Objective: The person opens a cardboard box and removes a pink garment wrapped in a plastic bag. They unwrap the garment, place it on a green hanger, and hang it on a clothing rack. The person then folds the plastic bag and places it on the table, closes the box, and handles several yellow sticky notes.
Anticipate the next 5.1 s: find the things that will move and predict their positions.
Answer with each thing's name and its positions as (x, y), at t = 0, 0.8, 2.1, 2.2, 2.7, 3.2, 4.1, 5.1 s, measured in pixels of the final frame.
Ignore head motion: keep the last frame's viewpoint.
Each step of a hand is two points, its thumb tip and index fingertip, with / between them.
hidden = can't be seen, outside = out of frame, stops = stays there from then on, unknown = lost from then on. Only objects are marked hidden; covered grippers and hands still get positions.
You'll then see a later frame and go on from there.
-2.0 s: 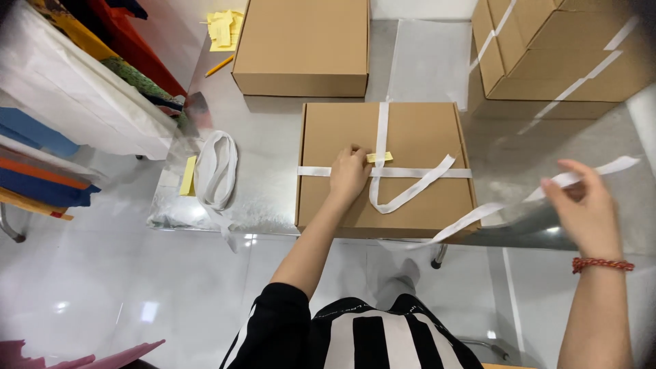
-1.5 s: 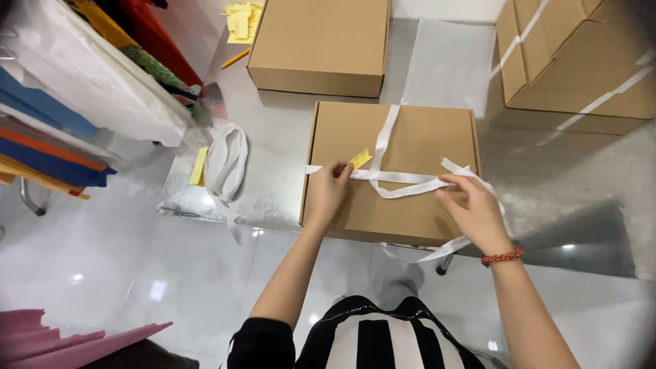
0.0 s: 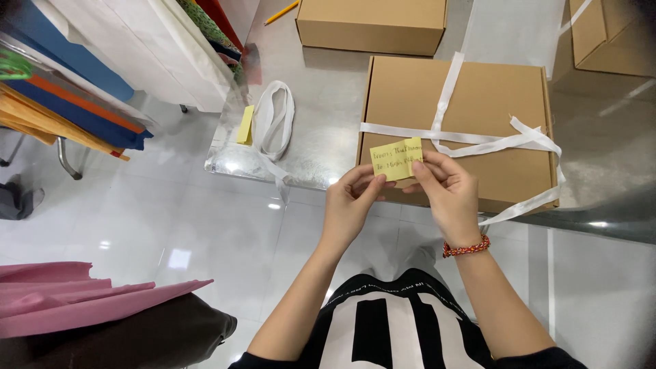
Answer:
handwritten yellow sticky note: (397, 159) (338, 74) outside outside outside outside hidden hidden
small square yellow sticky note: hidden hidden hidden hidden hidden outside (265, 70) (245, 123)
left hand: (386, 177)/(386, 164) (326, 81)/(326, 70) outside outside outside outside (251, 62)/(252, 62) (228, 113)/(228, 112)
right hand: (416, 163)/(414, 149) (344, 81)/(345, 79) outside outside outside outside (259, 45)/(265, 36) (240, 84)/(246, 86)

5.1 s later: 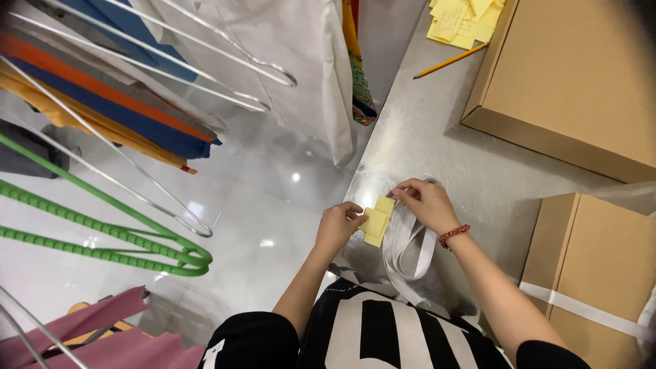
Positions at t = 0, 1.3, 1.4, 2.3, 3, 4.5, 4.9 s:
rectangular yellow sticky note: hidden hidden hidden (451, 97) (341, 219) (371, 210) (371, 210)
left hand: (365, 219)/(360, 212) (452, 22)/(447, 11) (452, 23)/(446, 14) (437, 78)/(438, 80) (338, 219)/(333, 217) (352, 202)/(351, 205) (404, 136)/(402, 137)
right hand: (393, 193)/(396, 192) outside/(488, 10) outside/(487, 1) (477, 59)/(464, 68) (363, 214)/(377, 183) (375, 212)/(381, 188) (445, 81)/(450, 76)

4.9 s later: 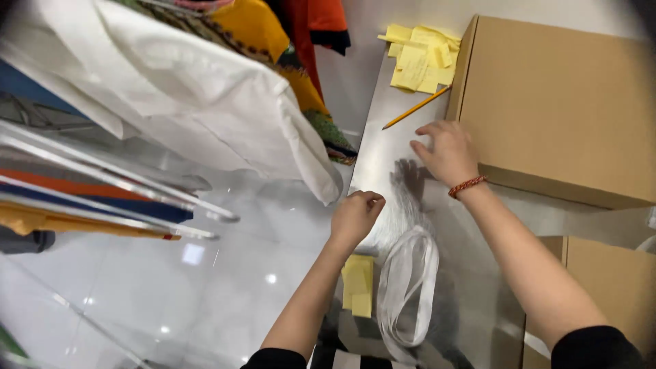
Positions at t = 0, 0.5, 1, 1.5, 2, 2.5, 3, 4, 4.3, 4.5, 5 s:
folded yellow sticky note: hidden hidden hidden hidden (407, 6) outside (407, 47) (423, 293) (427, 316) (431, 316) (428, 324)
left hand: (381, 203)/(379, 202) (408, 110)/(407, 105) (403, 96)/(399, 87) (404, 93)/(399, 84) (389, 30)/(383, 18) (411, 10)/outside (402, 55)/(392, 34) (424, 279)/(418, 269) (422, 324)/(417, 281) (431, 337)/(423, 288) (423, 333)/(421, 305)
right hand: (414, 142)/(418, 135) (449, 49)/(446, 45) (404, 27)/(405, 17) (405, 34)/(405, 31) (416, 8)/(419, 3) (413, 12)/(413, 10) (421, 63)/(419, 53) (432, 274)/(431, 264) (442, 304)/(437, 270) (447, 300)/(444, 272) (433, 318)/(426, 292)

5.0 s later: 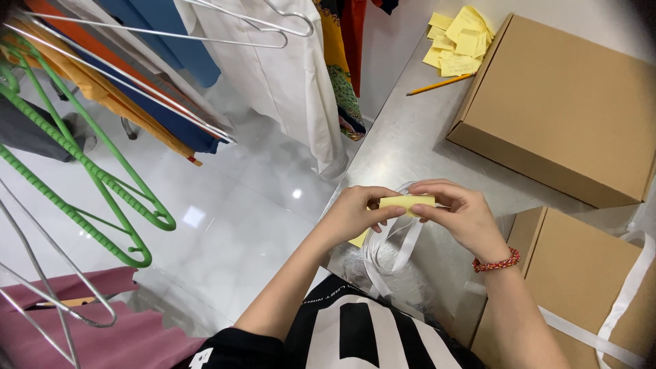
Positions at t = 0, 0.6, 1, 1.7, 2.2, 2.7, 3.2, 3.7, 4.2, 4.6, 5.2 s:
folded yellow sticky note: (407, 204) (394, 212) (391, 215) (386, 215) (350, 214) (358, 220) (364, 217) (367, 211) hidden hidden hidden
left hand: (401, 213)/(405, 198) (384, 208)/(388, 213) (382, 215)/(385, 216) (378, 219)/(381, 218) (341, 218)/(339, 225) (355, 235)/(353, 249) (357, 219)/(349, 234) (381, 171)/(377, 176) (455, 57)/(453, 57) (458, 38)/(457, 36) (410, 95)/(402, 97)
right hand: (412, 209)/(411, 190) (404, 214)/(398, 200) (399, 214)/(393, 204) (382, 215)/(378, 209) (358, 203)/(355, 201) (360, 202)/(361, 200) (363, 195)/(364, 191) (414, 135)/(412, 135) (465, 91)/(471, 80) (462, 89)/(465, 83) (446, 111)/(432, 109)

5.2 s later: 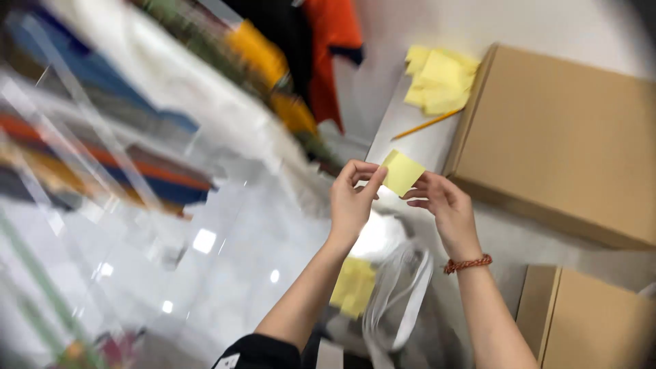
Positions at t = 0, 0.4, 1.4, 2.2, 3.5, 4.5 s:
small square yellow sticky note: (401, 172) (351, 275) (357, 268) stops
large yellow sticky note: hidden hidden (447, 63) (447, 63) (446, 46) (435, 98)
left hand: (386, 169)/(378, 169) (340, 305)/(333, 291) (334, 292)/(324, 305) (423, 98)/(422, 97) (429, 44)/(427, 41) (412, 106)/(406, 106)
right hand: (429, 182)/(415, 174) (354, 287)/(356, 281) (395, 247)/(395, 239) (445, 145)/(451, 130) (444, 144)/(448, 131) (447, 102)/(454, 81)

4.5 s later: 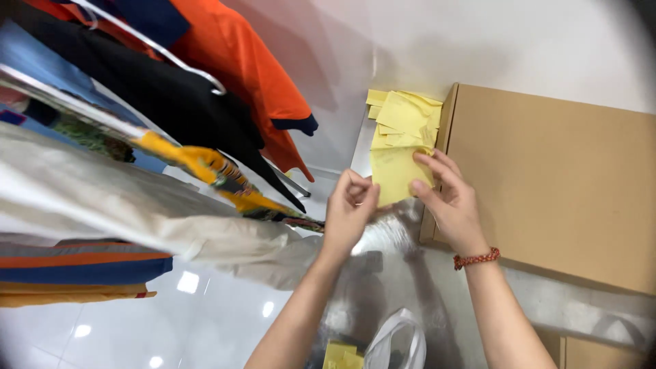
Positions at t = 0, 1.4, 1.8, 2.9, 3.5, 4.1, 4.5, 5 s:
small square yellow sticky note: (343, 354) (343, 354) (338, 366) outside outside outside outside (326, 366)
large yellow sticky note: (401, 175) (327, 368) outside outside outside stops
left hand: (376, 188)/(369, 188) outside/(296, 366) outside outside outside outside outside/(311, 353) (315, 361)/(326, 342)
right hand: (414, 184)/(418, 156) (357, 308)/(354, 297) (357, 319)/(351, 310) (345, 363)/(335, 334) outside outside outside outside

